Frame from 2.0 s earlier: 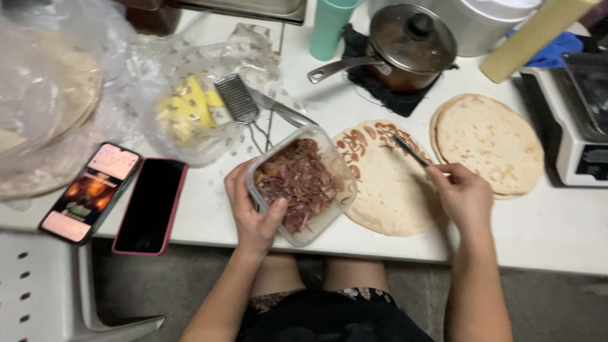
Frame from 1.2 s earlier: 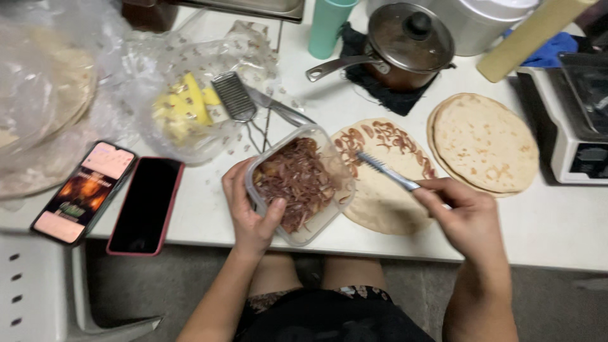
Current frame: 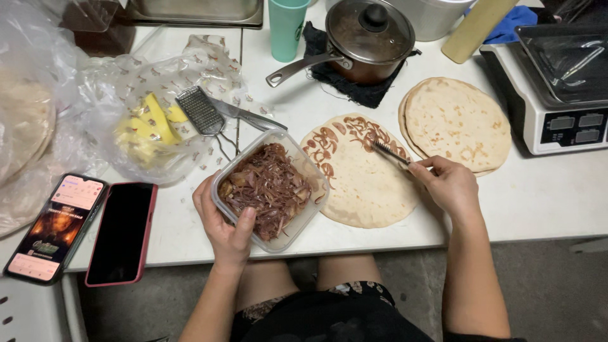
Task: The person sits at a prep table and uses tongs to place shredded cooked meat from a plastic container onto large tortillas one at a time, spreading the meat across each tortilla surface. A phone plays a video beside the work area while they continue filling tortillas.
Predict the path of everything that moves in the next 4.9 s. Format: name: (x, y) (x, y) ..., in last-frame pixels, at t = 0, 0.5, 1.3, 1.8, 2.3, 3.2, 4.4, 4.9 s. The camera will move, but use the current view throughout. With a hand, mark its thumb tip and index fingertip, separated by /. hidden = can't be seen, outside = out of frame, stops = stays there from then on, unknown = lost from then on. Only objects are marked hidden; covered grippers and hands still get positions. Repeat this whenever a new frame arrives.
metal tongs: (397, 158) (399, 155) (404, 160) (407, 161) (409, 161) (345, 186) (419, 176) (408, 170)
right hand: (411, 168)/(417, 169) (413, 169)/(417, 171) (418, 172)/(424, 175) (419, 174)/(425, 176) (421, 174)/(427, 177) (368, 194)/(371, 185) (434, 194)/(438, 197) (422, 184)/(427, 188)

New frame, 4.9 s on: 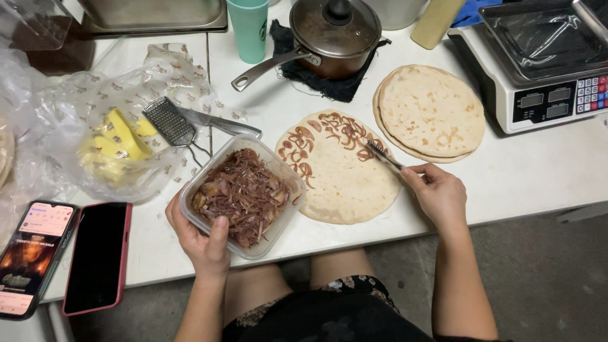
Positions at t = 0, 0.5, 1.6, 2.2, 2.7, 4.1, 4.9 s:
metal tongs: (389, 160) (389, 157) (373, 147) (360, 142) (357, 140) (343, 131) (351, 127)
right hand: (404, 172)/(410, 176) (406, 169)/(412, 168) (396, 159)/(395, 158) (373, 151)/(378, 153) (369, 151)/(378, 149) (354, 140)/(363, 140) (362, 137)/(370, 137)

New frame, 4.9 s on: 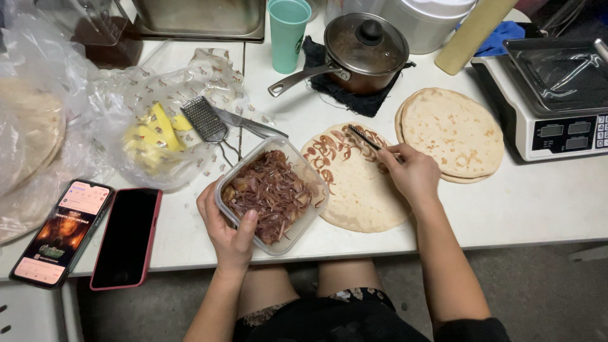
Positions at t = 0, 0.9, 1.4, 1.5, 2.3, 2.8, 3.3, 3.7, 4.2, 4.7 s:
metal tongs: (371, 143) (382, 162) (323, 198) (332, 191) (380, 172) (381, 176) (370, 170) (376, 167) (385, 187) (388, 181)
left hand: (254, 212)/(224, 180) (252, 213)/(222, 181) (259, 213)/(228, 179) (258, 212)/(227, 179) (240, 210)/(211, 183) stops
right hand: (381, 153)/(389, 155) (392, 176)/(399, 174) (336, 205)/(343, 197) (348, 201)/(351, 193) (392, 186)/(399, 182) (390, 192)/(400, 184) (379, 182)/(388, 179) (385, 179)/(393, 177) (398, 201)/(410, 189) (398, 194)/(408, 190)

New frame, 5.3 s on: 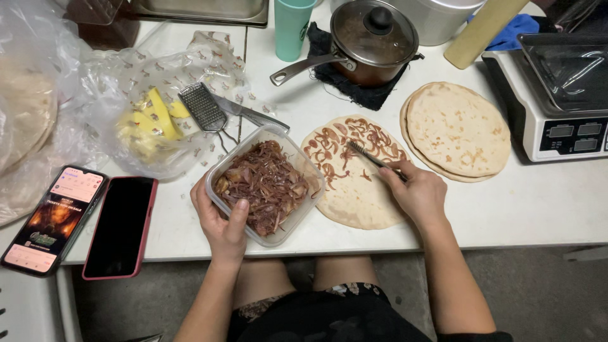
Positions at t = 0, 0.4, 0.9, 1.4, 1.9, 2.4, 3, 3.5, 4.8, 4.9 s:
metal tongs: (375, 161) (378, 162) (375, 166) (370, 164) (370, 167) (365, 176) (372, 165) (328, 190) (380, 173) (386, 172)
right hand: (384, 171)/(393, 167) (387, 174)/(395, 171) (384, 178)/(394, 174) (379, 176)/(389, 173) (380, 181)/(388, 179) (379, 187)/(387, 183) (382, 179)/(390, 175) (340, 199)/(349, 191) (392, 184)/(398, 183) (398, 188)/(403, 187)

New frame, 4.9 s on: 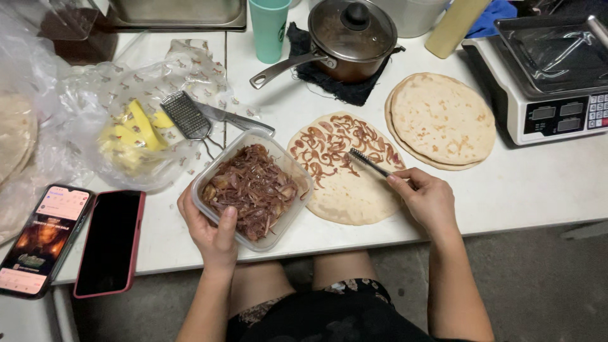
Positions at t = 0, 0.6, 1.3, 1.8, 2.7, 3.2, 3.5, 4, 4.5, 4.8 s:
metal tongs: (376, 167) (368, 170) (363, 167) (379, 165) (375, 156) (378, 156) (374, 162) (378, 154) stops
left hand: (232, 208)/(202, 179) (243, 209)/(210, 177) (245, 210)/(212, 178) (234, 212)/(201, 181) stops
right hand: (389, 181)/(394, 180) (384, 183)/(386, 177) (387, 183)/(387, 173) (395, 175)/(398, 175) (389, 169)/(396, 167) (389, 167)/(394, 167) (387, 172)/(393, 171) (389, 166)/(396, 166) stops

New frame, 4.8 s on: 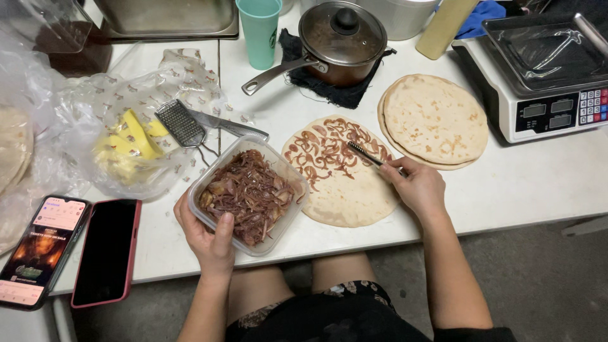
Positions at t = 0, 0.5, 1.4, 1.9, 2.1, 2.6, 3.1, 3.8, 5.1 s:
metal tongs: (372, 159) (376, 162) (374, 163) (378, 172) (373, 164) (372, 163) (385, 174) (392, 167) (357, 179)
right hand: (384, 169)/(392, 169) (387, 176)/(394, 173) (386, 176)/(394, 175) (390, 184)/(397, 182) (384, 176)/(391, 174) (383, 176)/(390, 175) (398, 186)/(404, 185) (404, 179)/(410, 180) (383, 193)/(382, 184)

